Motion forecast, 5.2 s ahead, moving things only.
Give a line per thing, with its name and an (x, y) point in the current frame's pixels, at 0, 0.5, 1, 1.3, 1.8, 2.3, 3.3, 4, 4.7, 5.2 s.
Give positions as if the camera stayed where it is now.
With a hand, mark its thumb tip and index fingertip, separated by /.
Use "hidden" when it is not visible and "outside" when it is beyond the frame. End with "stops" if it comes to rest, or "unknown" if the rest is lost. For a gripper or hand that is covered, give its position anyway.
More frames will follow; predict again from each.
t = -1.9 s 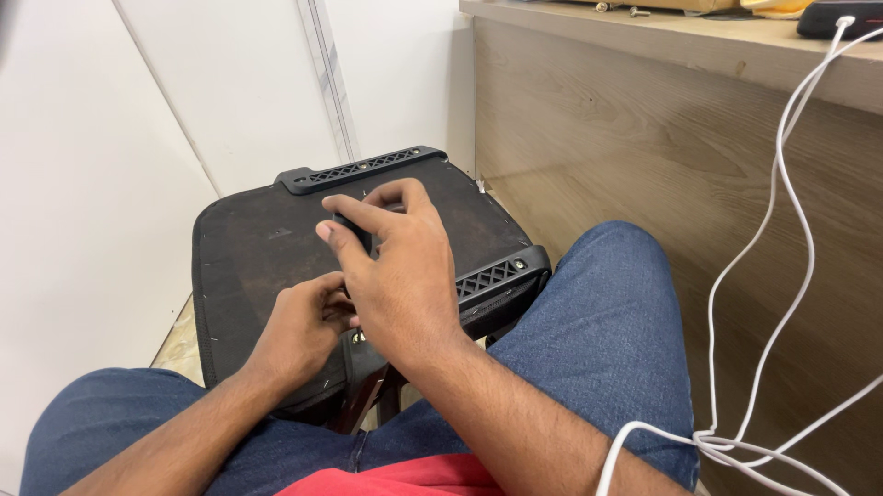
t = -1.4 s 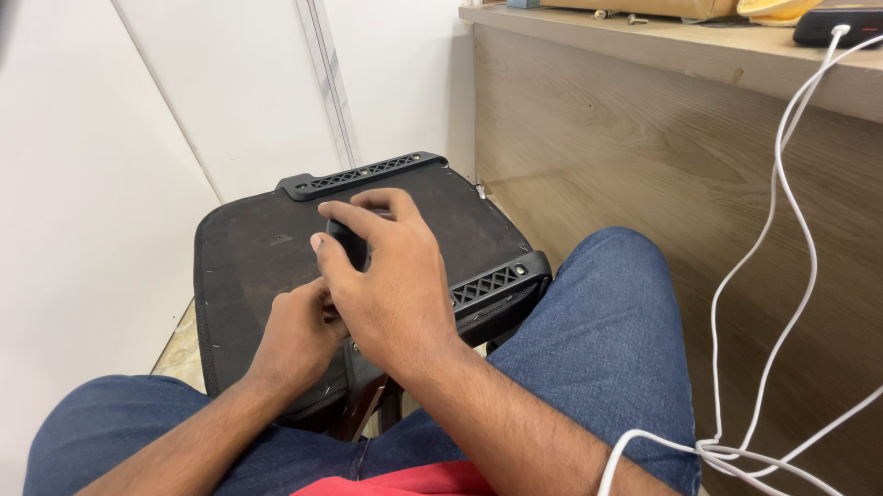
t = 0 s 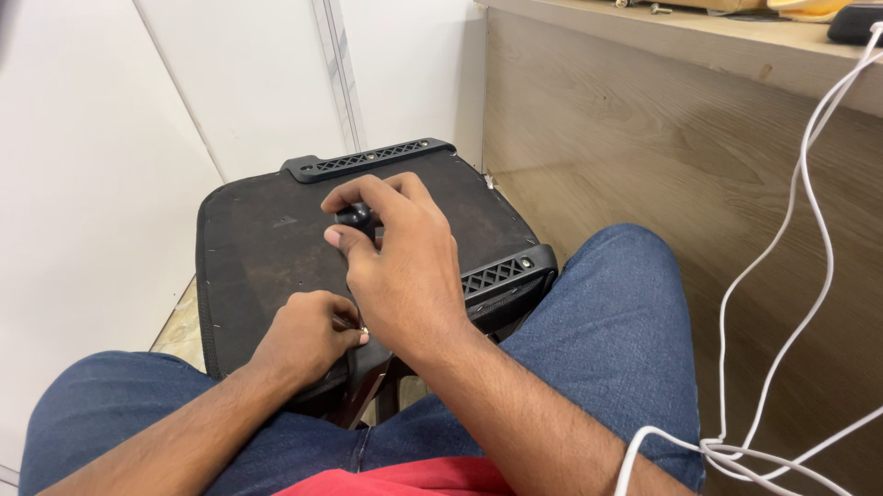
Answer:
right hand: (341, 238)/(337, 217) (312, 238)/(328, 208) (350, 220)/(325, 199) (345, 232)/(331, 215) (321, 240)/(327, 216) (355, 227)/(330, 198) (346, 231)/(327, 205) (326, 237)/(326, 225) (328, 230)/(348, 204) (332, 231)/(343, 203)

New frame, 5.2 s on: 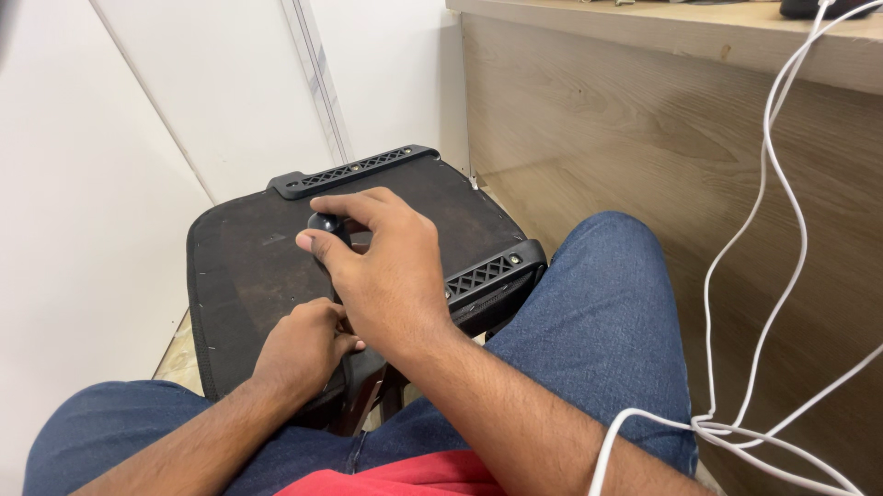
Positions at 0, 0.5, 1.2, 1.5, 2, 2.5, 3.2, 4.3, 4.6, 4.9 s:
black-handled screwdriver: (334, 245) (335, 242) (334, 252) (335, 246) (329, 250) (324, 244) (317, 245) (346, 261) (352, 266) (347, 260)
left hand: (362, 341)/(347, 337) (360, 332)/(346, 329) (362, 333)/(354, 317) (360, 333)/(349, 325) (360, 336)/(343, 327) (355, 333)/(343, 327) (337, 312)/(350, 290) (355, 313)/(342, 294) stops
right hand: (305, 238)/(315, 210) (317, 230)/(310, 204) (293, 247)/(303, 225) (302, 244)/(300, 220) (298, 247)/(301, 216) (318, 238)/(293, 214) (328, 234)/(298, 201) (315, 279)/(349, 218) (330, 306)/(361, 266) (323, 288)/(353, 259)

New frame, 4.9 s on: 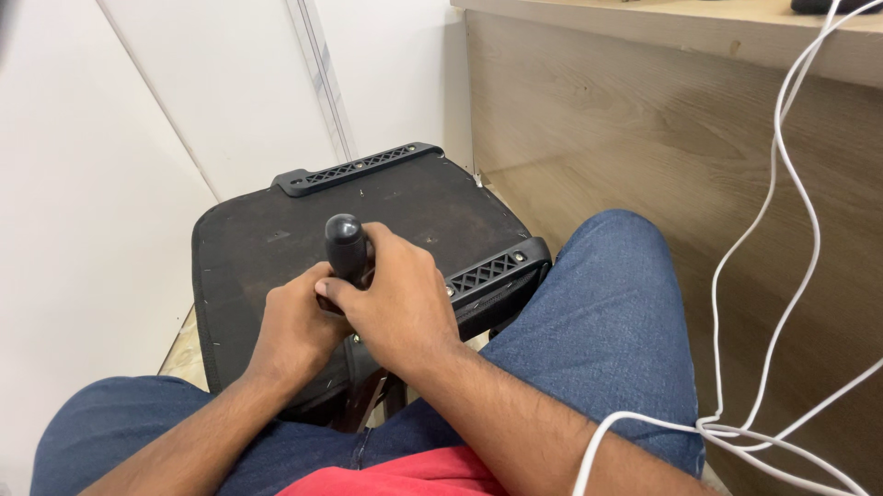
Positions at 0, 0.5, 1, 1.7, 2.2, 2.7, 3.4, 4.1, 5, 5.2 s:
black-handled screwdriver: (348, 259) (363, 257) (368, 259) (358, 260) (375, 253) (379, 250) (355, 252) (363, 250) (338, 248) (337, 239)
left hand: (360, 313)/(348, 289) (356, 316)/(362, 274) (359, 314)/(354, 259) (364, 323)/(352, 303) (360, 339)/(352, 336) (360, 338)/(351, 346) (358, 339)/(350, 337) (357, 341)/(348, 335) stops
right hand: (324, 287)/(354, 258) (351, 276)/(363, 212) (345, 275)/(376, 204) (323, 269)/(355, 232) (342, 250)/(372, 204) (345, 250)/(374, 202) (329, 268)/(352, 187) (338, 257)/(351, 204) (302, 258)/(306, 209) (314, 249)/(310, 199)

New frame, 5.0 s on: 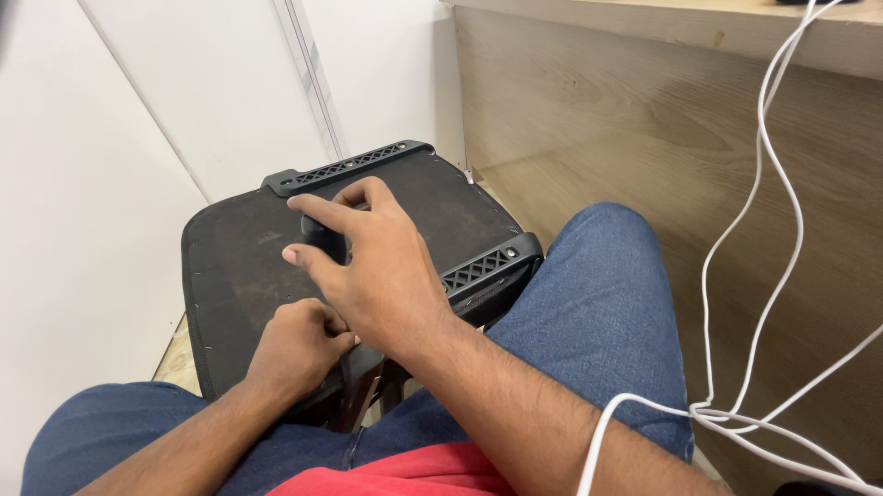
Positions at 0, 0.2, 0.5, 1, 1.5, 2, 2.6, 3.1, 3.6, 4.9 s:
black-handled screwdriver: (328, 245) (327, 236) (310, 247) (334, 241) (322, 242) (335, 241) (319, 246) (334, 239) (318, 248) (317, 243)
left hand: (352, 339)/(335, 337) (352, 339)/(337, 339) (357, 331)/(342, 325) (356, 335)/(350, 331) (360, 333)/(349, 324) (362, 333)/(343, 334) (354, 338)/(347, 327) (350, 331)/(354, 321) (345, 325)/(343, 327) (362, 331)/(343, 323)
right hand: (292, 256)/(295, 206) (304, 246)/(298, 196) (316, 246)/(275, 210) (299, 238)/(295, 210) (319, 235)/(308, 201) (304, 239)/(308, 207) (328, 228)/(288, 205) (300, 249)/(303, 225) (287, 254)/(282, 216) (322, 241)/(299, 192)

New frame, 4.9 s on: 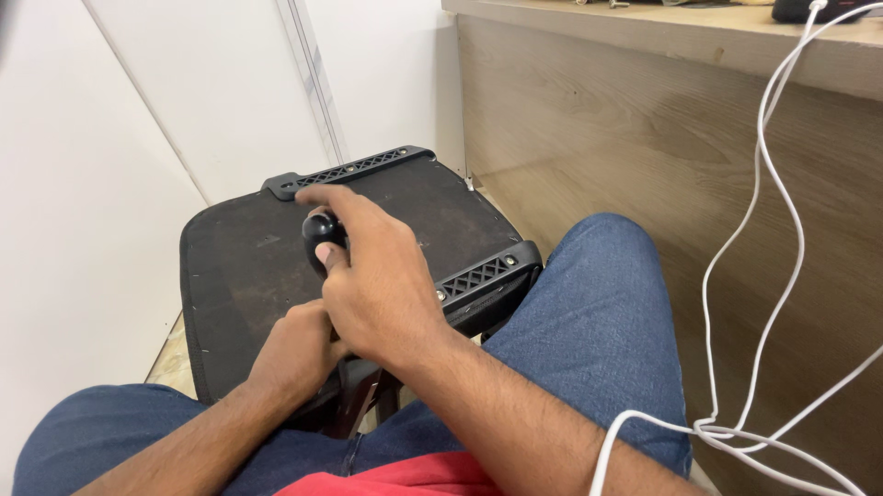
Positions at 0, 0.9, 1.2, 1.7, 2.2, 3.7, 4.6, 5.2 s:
left hand: (363, 336)/(344, 328) (351, 337)/(345, 332) (352, 337)/(339, 337) (353, 340)/(341, 337) (359, 334)/(348, 331) (354, 334)/(345, 332) (348, 329)/(338, 329) (344, 322)/(338, 324)
right hand: (328, 247)/(306, 197) (309, 249)/(287, 221) (294, 254)/(292, 218) (321, 236)/(298, 208) (301, 245)/(303, 205) (308, 247)/(291, 230) (322, 242)/(305, 201) (323, 243)/(307, 195)

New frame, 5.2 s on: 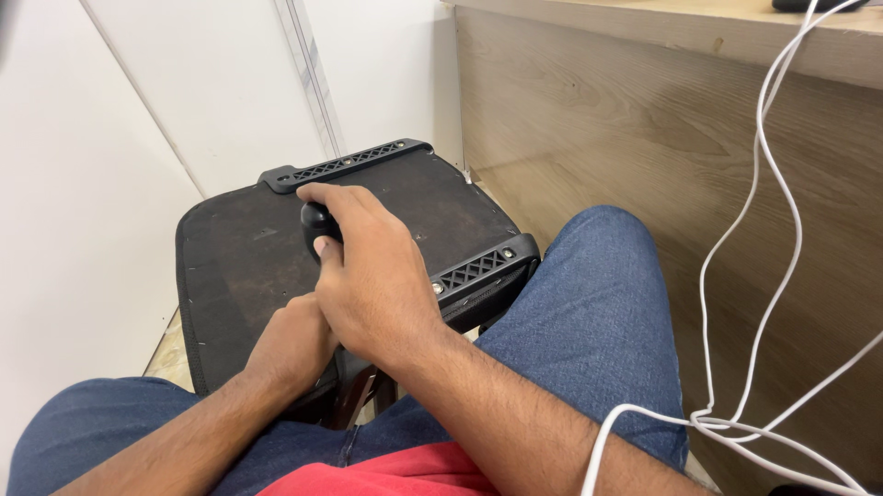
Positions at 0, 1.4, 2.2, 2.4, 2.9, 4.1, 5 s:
left hand: (341, 317)/(336, 319) (337, 332)/(326, 324) (330, 325)/(325, 337) (329, 328)/(324, 341) (348, 331)/(338, 338) stops
right hand: (319, 237)/(303, 188) (305, 249)/(304, 214) (293, 259)/(291, 209) (297, 258)/(282, 207) (292, 255)/(291, 224) (307, 242)/(277, 218) (281, 259)/(282, 210)

